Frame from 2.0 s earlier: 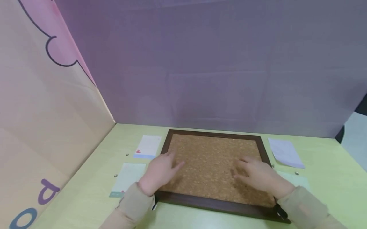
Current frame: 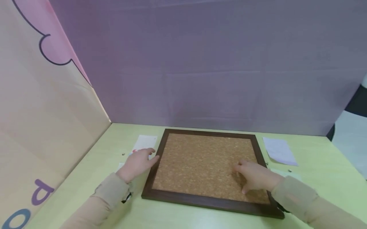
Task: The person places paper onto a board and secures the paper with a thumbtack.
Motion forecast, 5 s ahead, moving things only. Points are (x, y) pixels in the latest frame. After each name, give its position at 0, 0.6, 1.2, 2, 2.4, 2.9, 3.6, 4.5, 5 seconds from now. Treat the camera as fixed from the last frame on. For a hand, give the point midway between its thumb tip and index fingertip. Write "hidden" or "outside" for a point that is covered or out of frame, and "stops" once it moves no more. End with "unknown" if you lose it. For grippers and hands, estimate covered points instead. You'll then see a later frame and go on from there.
left hand: (157, 154) (144, 145) (146, 148) (145, 148) (145, 149) (144, 148) (145, 139) (144, 136) (141, 137)

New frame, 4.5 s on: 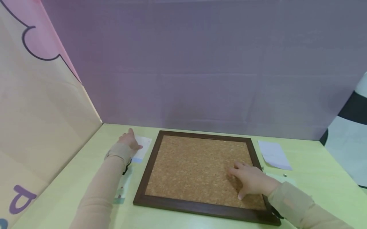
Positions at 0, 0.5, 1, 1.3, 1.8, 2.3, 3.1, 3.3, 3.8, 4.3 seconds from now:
white note paper with blue strip and red picture: (140, 149) (139, 149) (137, 150) (135, 150) (134, 149) (134, 146) (135, 143) (136, 141) (146, 142) (154, 143)

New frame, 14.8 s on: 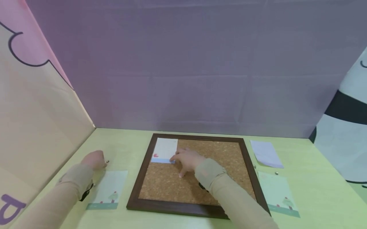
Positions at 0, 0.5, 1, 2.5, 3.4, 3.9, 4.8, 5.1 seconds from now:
small metal thumbtack: (108, 162) (108, 162) (108, 162) hidden hidden (110, 160) (121, 156) (129, 157)

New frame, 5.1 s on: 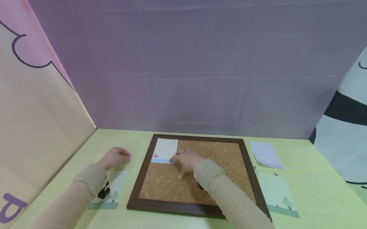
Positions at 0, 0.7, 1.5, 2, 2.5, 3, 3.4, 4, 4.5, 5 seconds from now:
small metal thumbtack: (130, 157) (145, 151) (158, 139) (162, 136) (168, 137) (168, 139) stops
left hand: (130, 157) (147, 151) (160, 139) (163, 136) (169, 136) (170, 138) (168, 140) stops

